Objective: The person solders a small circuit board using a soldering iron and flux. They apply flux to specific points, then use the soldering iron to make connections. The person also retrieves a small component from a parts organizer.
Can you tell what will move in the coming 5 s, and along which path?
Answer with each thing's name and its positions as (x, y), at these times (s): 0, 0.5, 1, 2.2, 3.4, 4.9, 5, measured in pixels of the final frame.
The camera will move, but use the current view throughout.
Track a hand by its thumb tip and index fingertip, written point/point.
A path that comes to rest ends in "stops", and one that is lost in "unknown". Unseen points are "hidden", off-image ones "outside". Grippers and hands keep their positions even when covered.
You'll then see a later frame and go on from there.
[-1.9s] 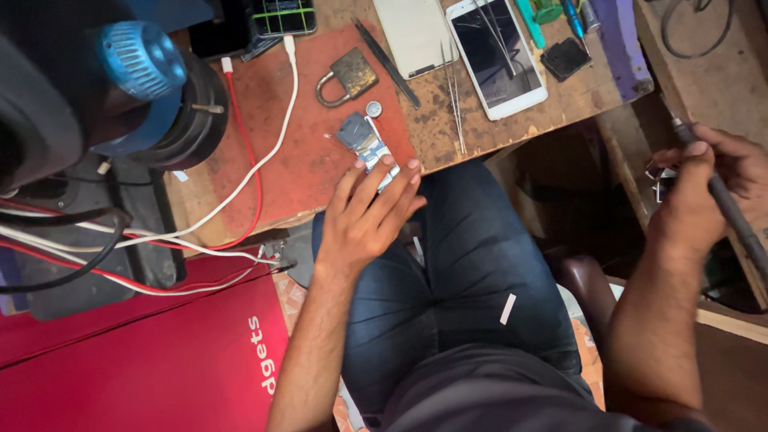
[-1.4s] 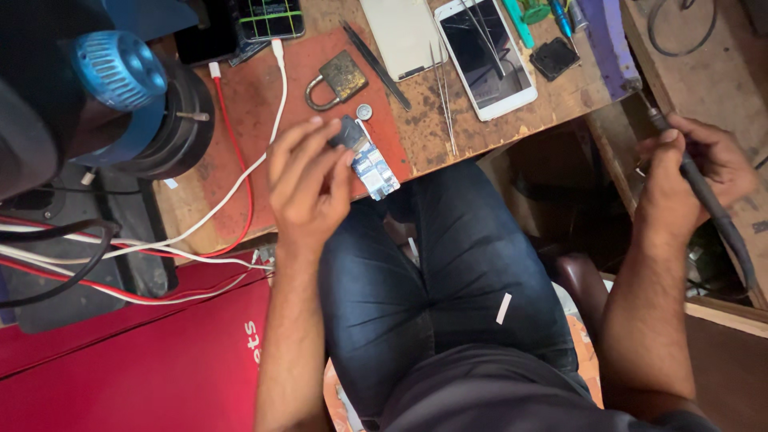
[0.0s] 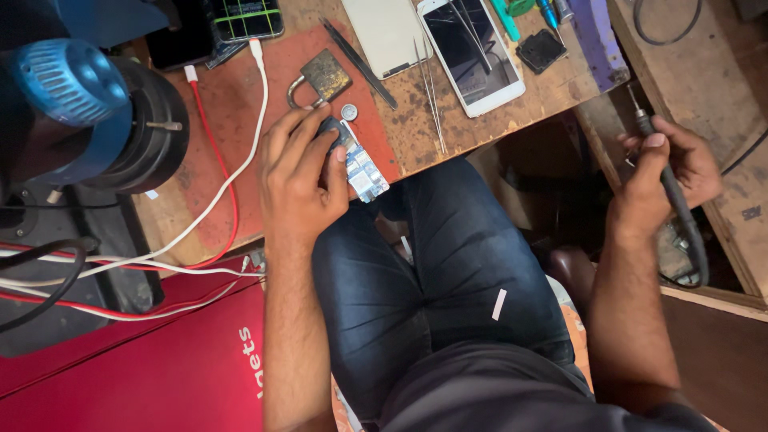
dark gray soldering iron: (667, 175) (657, 172) (649, 171) (456, 232) stops
small blue circuit board: (356, 162) (356, 163) (355, 163) (337, 174) stops
left hand: (338, 149)/(331, 131) (340, 150)/(331, 134) (337, 150)/(330, 135) (340, 169)/(316, 148) stops
right hand: (659, 137)/(656, 126) (653, 129)/(645, 125) (643, 130)/(639, 124) (407, 217)/(406, 205) stops

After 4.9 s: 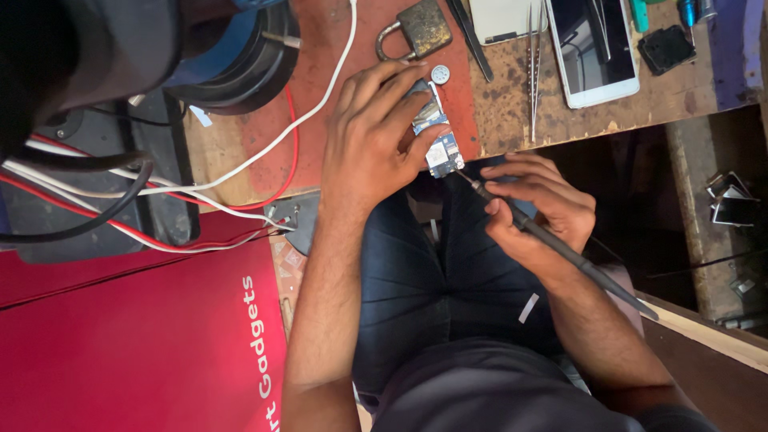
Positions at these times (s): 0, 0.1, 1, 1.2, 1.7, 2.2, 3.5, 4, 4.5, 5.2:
dark gray soldering iron: (540, 234) (539, 235) (541, 238) (537, 237) (540, 240) (598, 230) (703, 310) hidden hidden (741, 294)
small blue circuit board: (436, 131) (436, 131) (438, 131) (438, 130) (440, 130) (441, 129) hidden (460, 104) stops
left hand: (446, 129)/(422, 95) (446, 129)/(423, 94) (447, 128)/(426, 93) (449, 127)/(427, 94) (450, 128)/(430, 93) (448, 122)/(430, 89) outside unknown
right hand: (491, 198)/(492, 187) (491, 199)/(492, 187) (494, 202)/(497, 190) (492, 202)/(493, 190) (492, 203)/(494, 193) (569, 175)/(574, 161) (710, 257)/(724, 245) (688, 271)/(697, 258) (658, 271)/(668, 258) (749, 224)/(767, 204)

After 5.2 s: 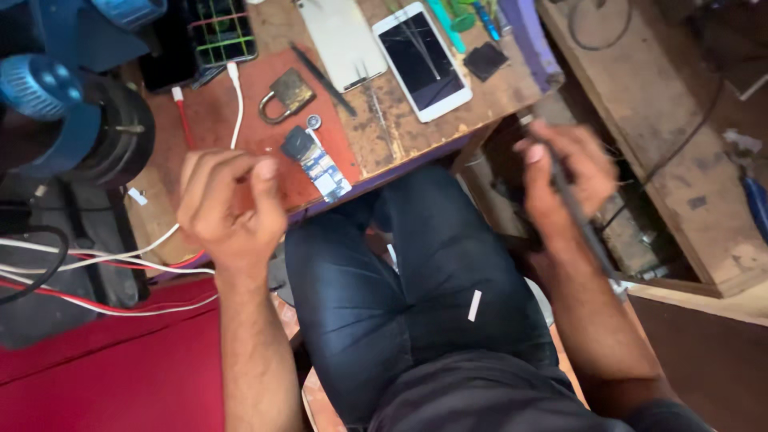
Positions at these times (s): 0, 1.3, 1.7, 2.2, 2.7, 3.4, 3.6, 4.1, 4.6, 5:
dark gray soldering iron: (566, 194) (551, 133) (536, 133) (398, 212) stops
small blue circuit board: (318, 164) (318, 164) (318, 164) (287, 165) (292, 165) stops
left hand: (268, 154)/(259, 161) (244, 151)/(232, 147) (285, 165)/(242, 141) (314, 211)/(236, 139) (310, 204)/(228, 138) (311, 204)/(270, 157) stops
right hand: (537, 143)/(537, 124) (532, 90)/(541, 73) (513, 102)/(520, 89) (350, 198)/(352, 188) (353, 197)/(352, 188) (355, 197)/(352, 185) (353, 197)/(352, 187) (357, 201)/(353, 187) stops

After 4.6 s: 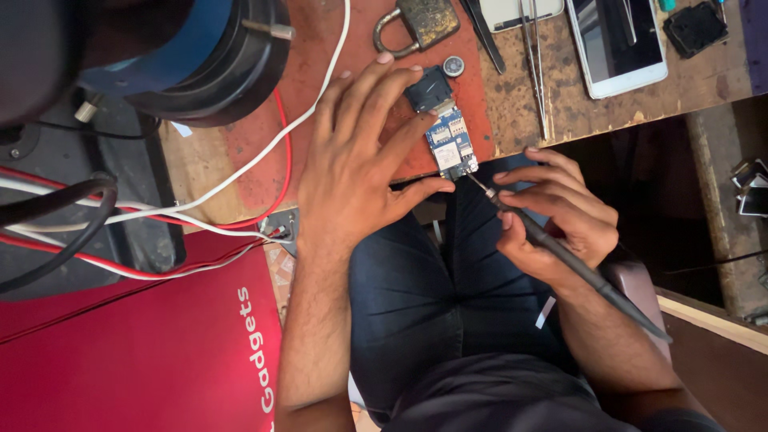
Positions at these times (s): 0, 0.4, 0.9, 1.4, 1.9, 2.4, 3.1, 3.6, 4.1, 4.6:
dark gray soldering iron: (557, 248) (556, 248) (555, 250) (561, 255) (559, 256) (563, 258) outside (767, 234) (754, 231) (750, 223)
left hand: (452, 190)/(425, 118) (452, 190)/(425, 118) (451, 191)/(426, 120) (452, 193)/(427, 119) (452, 193)/(429, 120) (454, 193)/(429, 119) (460, 182)/(435, 109) stops
right hand: (503, 209)/(509, 195) (505, 209)/(510, 194) (500, 210)/(508, 196) (506, 210)/(513, 198) (506, 213)/(512, 200) (510, 208)/(517, 200) outside outside outside outside

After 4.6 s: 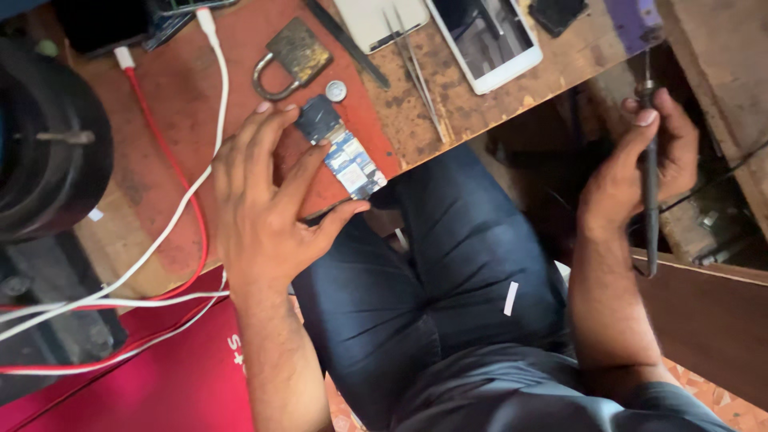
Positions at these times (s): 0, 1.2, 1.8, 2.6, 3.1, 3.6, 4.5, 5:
dark gray soldering iron: (649, 162) (462, 239) stops
small blue circuit board: (344, 152) (330, 159) stops
left hand: (370, 202)/(322, 144) (358, 212)/(310, 154) stops
right hand: (654, 110)/(664, 92) (405, 216)/(402, 200) stops

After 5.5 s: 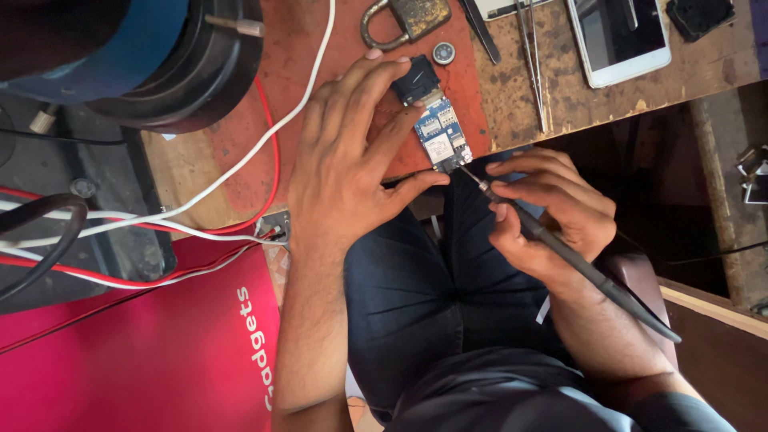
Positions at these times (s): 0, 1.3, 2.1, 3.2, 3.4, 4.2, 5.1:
dark gray soldering iron: (552, 242) (554, 245) (553, 250) (551, 249) (549, 249) (556, 253) outside
left hand: (448, 185)/(416, 110) (447, 187)/(417, 111) (446, 188)/(418, 121) (447, 187)/(420, 129) stops
right hand: (497, 203)/(502, 186) (498, 206)/(503, 188) (500, 206)/(508, 195) (496, 205)/(502, 194) (496, 203)/(502, 193) (504, 206)/(512, 197) outside

